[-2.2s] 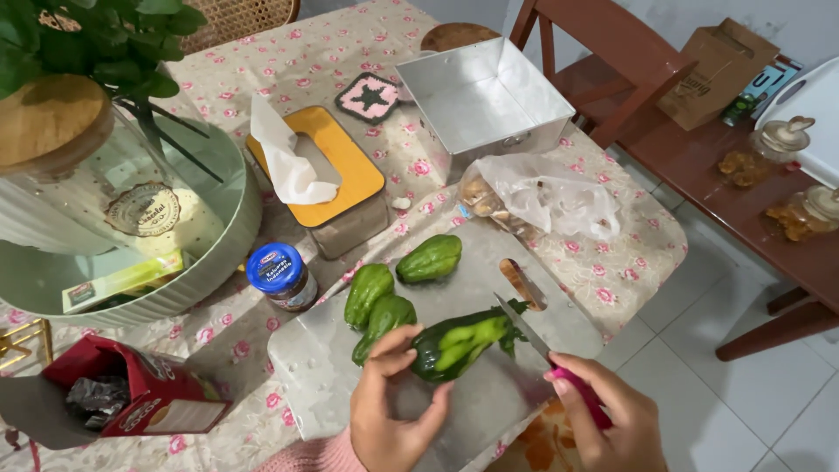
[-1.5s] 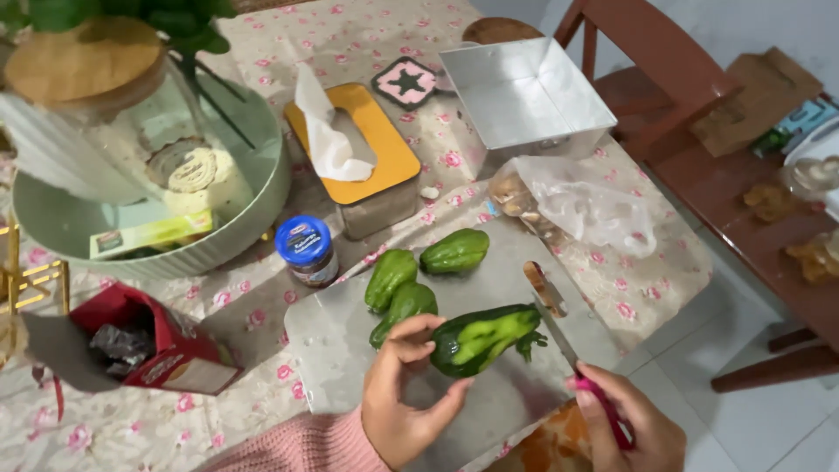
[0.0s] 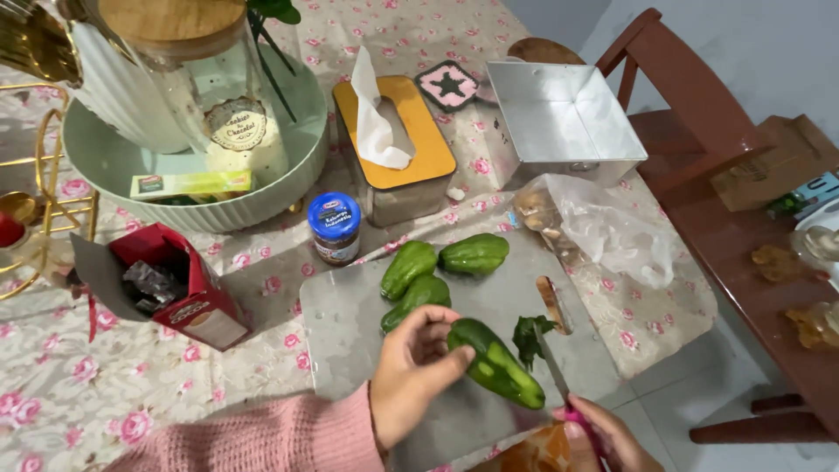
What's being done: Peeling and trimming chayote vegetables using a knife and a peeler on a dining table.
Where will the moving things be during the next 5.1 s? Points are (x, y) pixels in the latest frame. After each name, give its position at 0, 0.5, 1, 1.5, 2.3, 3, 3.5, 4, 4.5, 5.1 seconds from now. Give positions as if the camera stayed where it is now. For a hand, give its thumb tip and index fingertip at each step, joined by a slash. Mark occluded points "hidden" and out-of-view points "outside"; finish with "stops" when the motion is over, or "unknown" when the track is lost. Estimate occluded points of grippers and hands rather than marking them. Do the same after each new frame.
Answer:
partly peeled green chayote: (496, 363) (481, 369) (472, 376) (464, 366) (464, 363) (488, 353) (488, 355) (481, 350) (458, 332) (472, 343)
knife with pink handle: (565, 397) (520, 413) (502, 414) (491, 423) (500, 402) (533, 364) (575, 365) (588, 353) (574, 354) (533, 377)
large unpeeled green chayote: (418, 302) (418, 302) (418, 302) (418, 302) (418, 302) (418, 302) (418, 302) (423, 308) (397, 299) (396, 300)
left hand: (472, 359)/(461, 324) (454, 332)/(475, 333) (452, 337)/(481, 356) (442, 330)/(472, 375) (443, 329)/(462, 367) (470, 319)/(487, 344) (475, 323)/(486, 355) (471, 319)/(481, 312) (442, 308)/(446, 290) (448, 312)/(472, 355)
right hand: (572, 424)/(575, 402) (531, 433)/(534, 411) (510, 432)/(512, 416) (499, 448)/(505, 428) (509, 422)/(510, 411) (540, 387)/(539, 367) (576, 383)/(593, 341) (591, 393)/(560, 326) (582, 378)/(589, 332) (545, 397)/(546, 378)

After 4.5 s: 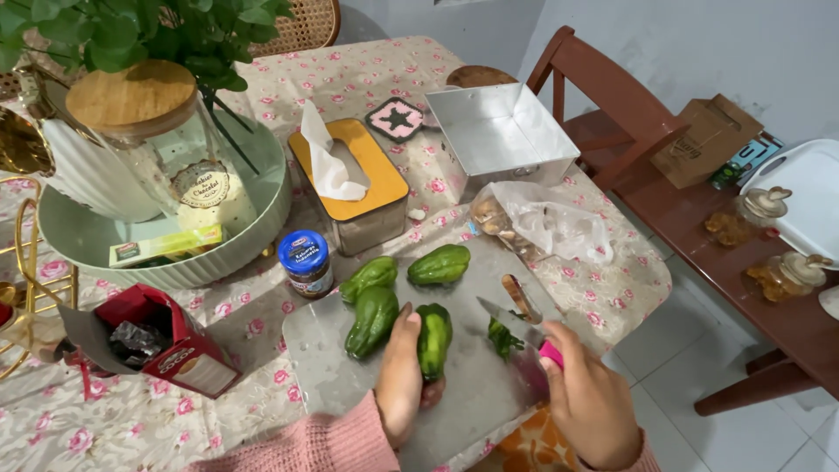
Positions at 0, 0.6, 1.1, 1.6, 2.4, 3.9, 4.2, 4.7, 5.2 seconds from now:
partly peeled green chayote: (433, 341) (446, 349) (450, 352) (452, 355) (460, 356) (459, 358) (463, 361) (457, 351) (460, 349)
knife with pink handle: (537, 341) (502, 368) (496, 372) (496, 370) (526, 342) (505, 371) (521, 364) (506, 378) (504, 385)
left hand: (412, 321)/(417, 305) (420, 324)/(449, 360) (429, 333)/(454, 340) (430, 337)/(452, 323) (439, 336)/(465, 324) (435, 342)/(461, 320) (442, 345)/(466, 324) (437, 344)/(457, 318) (446, 352)/(452, 319)
right hand: (549, 361)/(547, 319) (516, 384)/(513, 367) (507, 390)/(502, 374) (507, 386)/(504, 372) (534, 361)/(535, 335) (520, 393)/(511, 373) (531, 384)/(520, 364) (522, 398)/(515, 377) (517, 399)/(507, 379)

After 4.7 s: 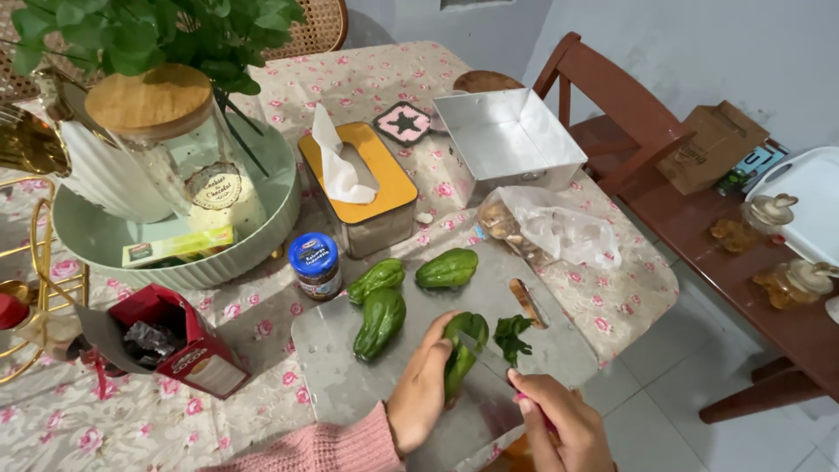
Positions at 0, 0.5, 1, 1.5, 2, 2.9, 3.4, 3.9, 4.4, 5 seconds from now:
partly peeled green chayote: (463, 351) (466, 349) (466, 350) (466, 354) (478, 352) (470, 350) (467, 340) (477, 343) (462, 321) (473, 334)
knife with pink handle: (511, 378) (509, 385) (505, 373) (508, 366) (526, 340) (518, 357) (553, 344) (525, 352) (516, 359) (506, 375)
left hand: (443, 344)/(463, 319) (452, 352)/(458, 319) (456, 353)/(460, 319) (456, 352)/(460, 323) (463, 359)/(474, 330) (456, 348)/(469, 323) (453, 330)/(467, 310) (441, 312)/(465, 364) (464, 338)/(475, 331) (473, 364)/(483, 341)
right hand: (527, 397)/(520, 376) (522, 398)/(512, 379) (521, 389)/(509, 368) (523, 380)/(510, 357) (536, 357)/(525, 332) (537, 379)/(522, 348) (555, 368)/(548, 335) (504, 374)/(514, 327) (477, 373)/(512, 333) (509, 385)/(510, 341)

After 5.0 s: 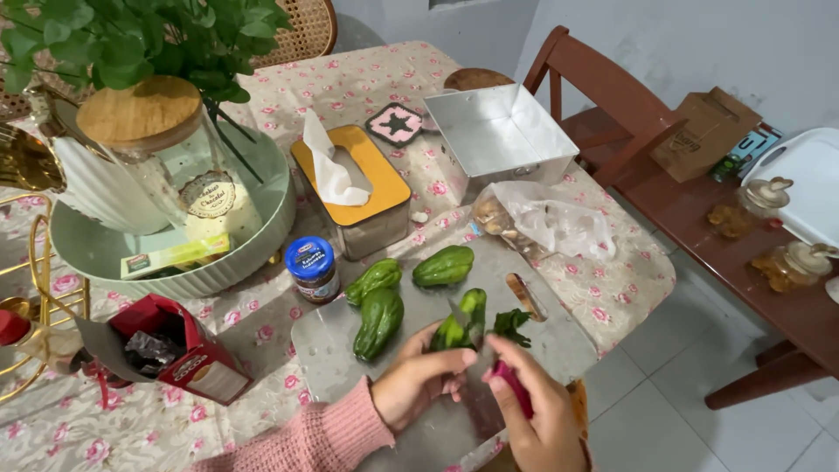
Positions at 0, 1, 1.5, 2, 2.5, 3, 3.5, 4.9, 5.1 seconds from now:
knife with pink handle: (494, 366) (483, 367) (505, 343) (536, 316) (530, 339) (485, 363) (486, 352) (524, 315) (536, 318)
left hand: (461, 356)/(471, 334) (442, 355)/(447, 345) (445, 360)/(448, 349) (442, 358)/(453, 348) (449, 359)/(444, 356) (459, 366)/(458, 350) (462, 372)/(458, 357) (461, 370)/(459, 321) (461, 372)/(460, 323)
right hand: (497, 376)/(497, 333) (492, 388)/(482, 362) (508, 353)/(502, 325) (544, 337)/(535, 290) (538, 355)/(518, 310) (505, 382)/(488, 356) (509, 374)/(490, 345) (542, 345)/(520, 294) (549, 354)/(507, 301)

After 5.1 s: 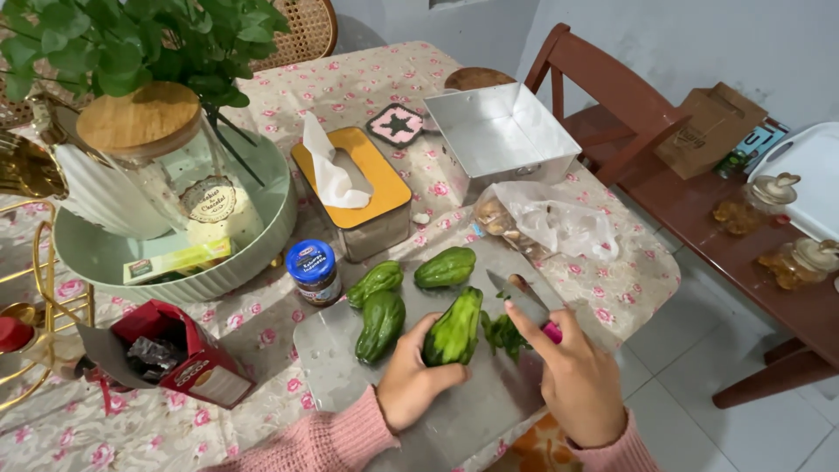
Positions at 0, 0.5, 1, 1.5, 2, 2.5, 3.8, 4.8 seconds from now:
partly peeled green chayote: (454, 330) (449, 336) (453, 343) (472, 349) (462, 343) (457, 356) (458, 348) (461, 347)
knife with pink handle: (541, 320) (514, 334) (510, 338) (534, 326) (534, 341) (520, 367) (489, 353) (538, 361)
left hand: (466, 375)/(465, 326) (465, 378)/(460, 319) (460, 378)/(450, 310) (464, 386)/(467, 319) (457, 381)/(453, 317) (424, 377)/(455, 323) (437, 376)/(461, 341) (459, 393)/(467, 334)
right hand: (555, 356)/(512, 303) (531, 357)/(516, 325) (524, 361)/(509, 333) (545, 338)/(533, 313) (534, 369)/(532, 328) (531, 387)/(529, 354) (500, 380)/(491, 348) (551, 390)/(544, 332)

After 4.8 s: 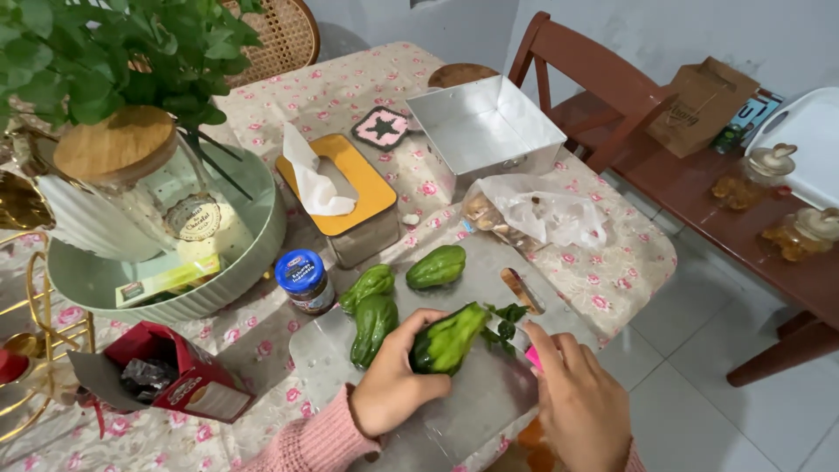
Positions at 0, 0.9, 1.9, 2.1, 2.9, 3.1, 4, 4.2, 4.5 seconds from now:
partly peeled green chayote: (450, 340) (458, 348) (468, 352) (464, 345) (447, 329) (445, 326) (457, 346) (450, 359) (444, 366)
knife with pink handle: (527, 349) (526, 347) (530, 348) (540, 356) (519, 357) (512, 345) (505, 373) (488, 380) (494, 373)
left hand: (450, 386)/(455, 326) (446, 396)/(467, 327) (460, 382)/(466, 329) (459, 380)/(464, 323) (440, 340)/(448, 317) (442, 342)/(445, 314) (420, 320)/(435, 313) (419, 319)/(443, 335) (459, 363)/(439, 331)
right hand: (543, 376)/(531, 319) (544, 380)/(527, 311) (538, 373)/(535, 340) (547, 383)/(545, 352) (525, 373)/(520, 342) (516, 364)/(510, 335) (518, 390)/(509, 359) (489, 402)/(483, 365) (499, 399)/(495, 363)

